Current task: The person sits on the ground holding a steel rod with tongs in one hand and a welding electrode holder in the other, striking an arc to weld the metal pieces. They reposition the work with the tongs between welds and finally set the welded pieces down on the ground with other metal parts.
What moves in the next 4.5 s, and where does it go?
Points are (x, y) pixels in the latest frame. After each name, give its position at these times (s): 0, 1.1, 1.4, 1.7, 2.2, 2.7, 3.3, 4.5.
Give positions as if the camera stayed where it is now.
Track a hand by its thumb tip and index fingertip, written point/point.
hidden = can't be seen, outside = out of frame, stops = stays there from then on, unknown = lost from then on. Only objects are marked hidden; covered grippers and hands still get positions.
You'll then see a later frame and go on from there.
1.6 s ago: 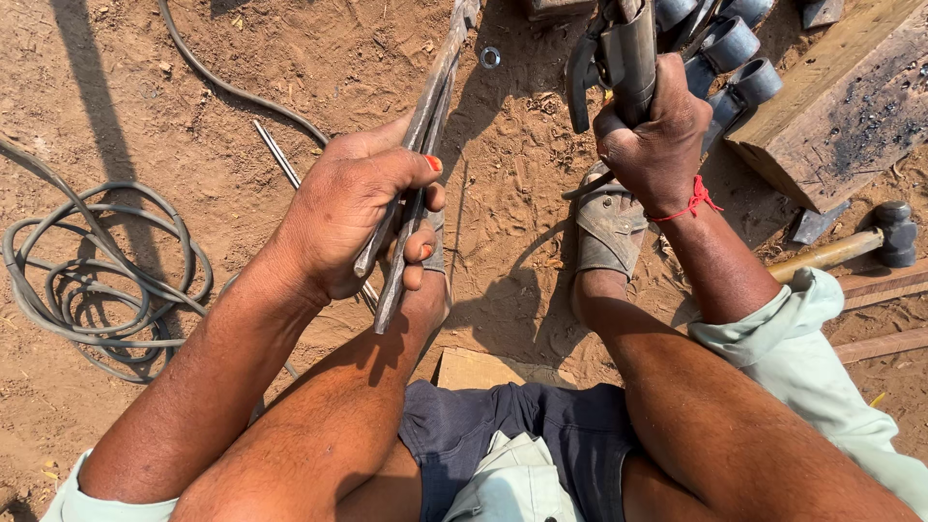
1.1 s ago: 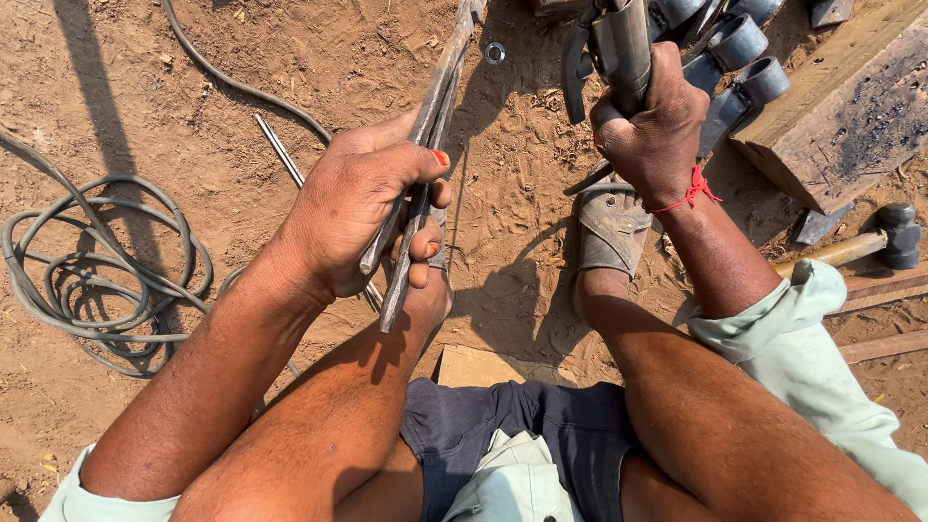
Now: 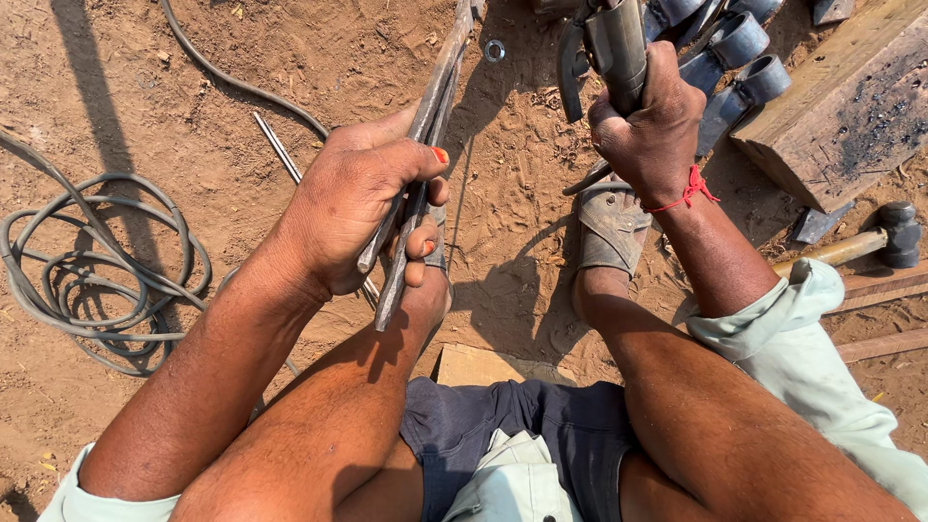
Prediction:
long steel tongs: (426, 125) (430, 131) (432, 129) (418, 138) (863, 35) (593, 171) (633, 143) (454, 106)
black welding electrode holder: (613, 51) (766, 95) (794, 106) outside outside outside outside (746, 101)
steel axe head with ring socket: hidden (493, 23) (497, 20) outside hidden hidden hidden hidden
left hand: (434, 153)/(456, 152) (409, 237)/(388, 169) (404, 239)/(389, 175) (385, 241)/(395, 181) (791, 103)/(849, 47) (551, 237)/(566, 198) (599, 210)/(627, 162) (426, 193)/(418, 139)
right hand: (611, 93)/(625, 70) (712, 112)/(735, 94) (736, 120)/(759, 113) (885, 158)/(900, 164) outside outside outside (695, 127)/(723, 114)

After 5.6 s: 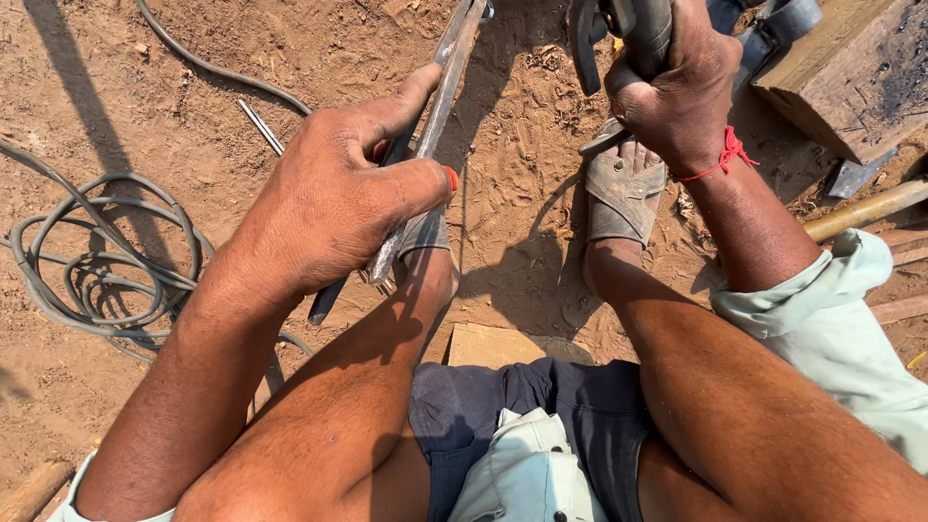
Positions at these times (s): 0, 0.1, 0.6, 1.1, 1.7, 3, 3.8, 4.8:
long steel tongs: (431, 123) (425, 119) (419, 118) (413, 117) (410, 115) stops
black welding electrode holder: (635, 29) (631, 26) (623, 17) (611, 10) (608, 1) stops
left hand: (438, 183)/(434, 80) (429, 176)/(429, 73) (423, 176)/(429, 116) (417, 177)/(421, 138) (405, 185)/(414, 137) (399, 188)/(404, 148) (400, 183)/(407, 138) (401, 185)/(403, 134)
right hand: (636, 61)/(642, 12) (623, 49)/(632, 19) (623, 41)/(619, 6) (611, 36)/outside (609, 35)/(621, 11) (602, 36)/(618, 13) (602, 41)/(617, 16) (603, 46)/(617, 16)

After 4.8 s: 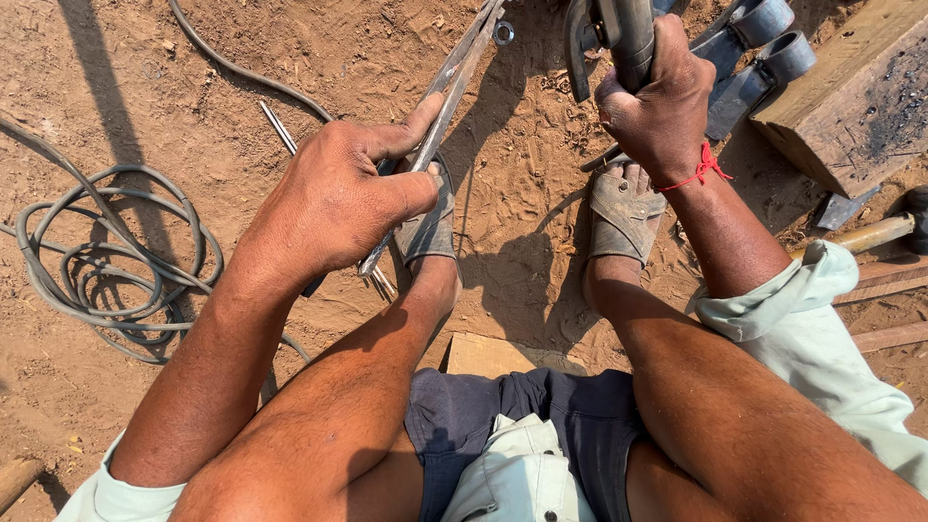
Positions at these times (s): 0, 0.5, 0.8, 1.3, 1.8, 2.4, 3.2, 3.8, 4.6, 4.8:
left hand: (429, 190)/(430, 142) (427, 188)/(430, 146) (427, 190)/(430, 148) (426, 190)/(429, 154) (428, 187)/(428, 140) (428, 185)/(435, 133) (423, 182)/(429, 116) (426, 180)/(431, 124) (422, 177)/(431, 112) (418, 176)/(430, 125)

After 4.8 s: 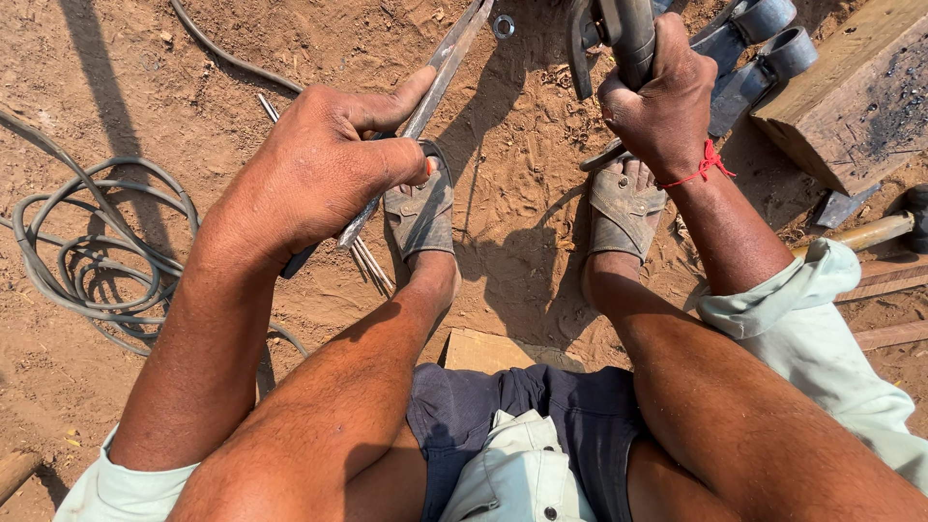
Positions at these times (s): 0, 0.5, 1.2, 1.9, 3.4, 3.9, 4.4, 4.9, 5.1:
left hand: (416, 168)/(428, 117) (416, 167)/(428, 108) (415, 167)/(426, 114) (417, 169)/(425, 121) (415, 169)/(425, 109) (424, 174)/(430, 113) (424, 180)/(428, 146) stops
right hand: (618, 70)/(629, 37) (617, 70)/(628, 45) (621, 73)/(631, 44) (620, 78)/(630, 47) (614, 77)/(632, 53) (621, 58)/(641, 43) (613, 52)/(617, 19) (612, 53)/(614, 23) (610, 52)/(616, 27)

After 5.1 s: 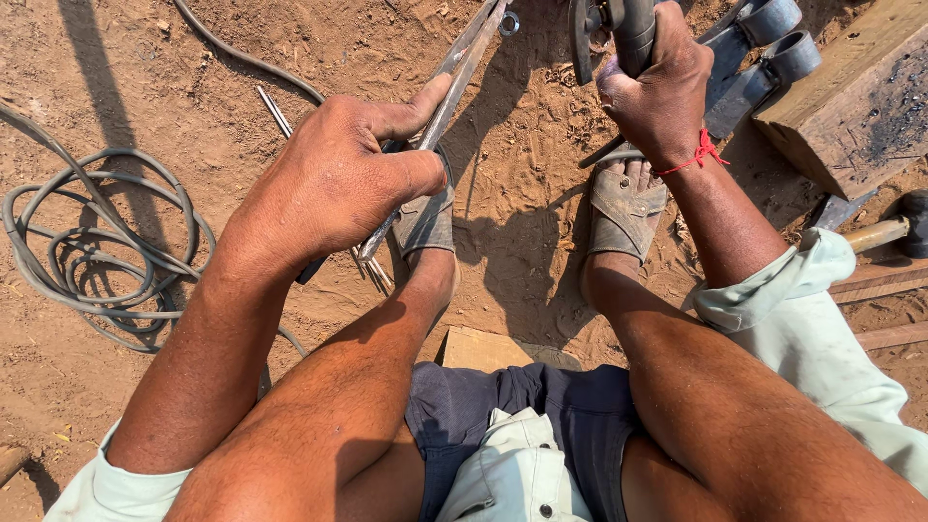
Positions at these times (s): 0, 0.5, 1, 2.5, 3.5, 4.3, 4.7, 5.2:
long steel tongs: (439, 110) (439, 110) (438, 110) (436, 108) (421, 115) stops
black welding electrode holder: (625, 30) (624, 32) (624, 31) (629, 38) (707, 48) (653, 35) stops
left hand: (430, 180)/(434, 142) (428, 180)/(436, 139) (428, 180)/(433, 142) (431, 174)/(436, 133) (391, 158)/(422, 80) (355, 120)/(427, 96) (351, 116)/(378, 145) (348, 116)/(375, 145)
right hand: (617, 52)/(624, 27) (617, 53)/(624, 29) (616, 48)/(625, 26) (617, 64)/(628, 41) (683, 73)/(699, 40) (627, 44)/(645, 16) (630, 44)/(638, 13) (623, 40)/(635, 3)

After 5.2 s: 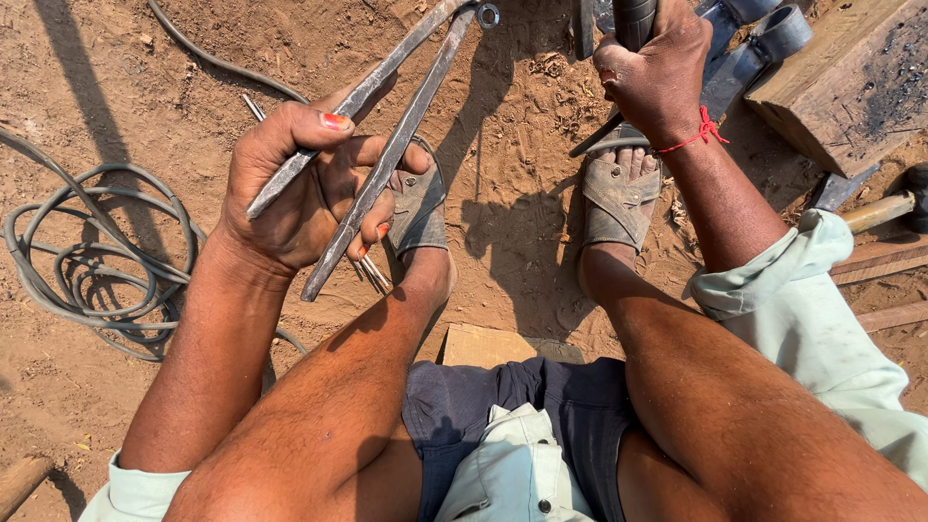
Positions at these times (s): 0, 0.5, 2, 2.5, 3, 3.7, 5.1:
long steel tongs: (392, 113) (389, 114) (451, 128) (473, 147) (465, 144) (407, 145) (452, 122)
black welding electrode holder: (629, 22) (630, 23) hidden hidden (706, 94) (725, 90) hidden
left hand: (320, 122)/(349, 149) (323, 120)/(394, 99) (427, 197)/(409, 195) (501, 176)/(479, 189) (493, 165)/(496, 165) (439, 201)/(424, 183) (469, 158)/(445, 98)

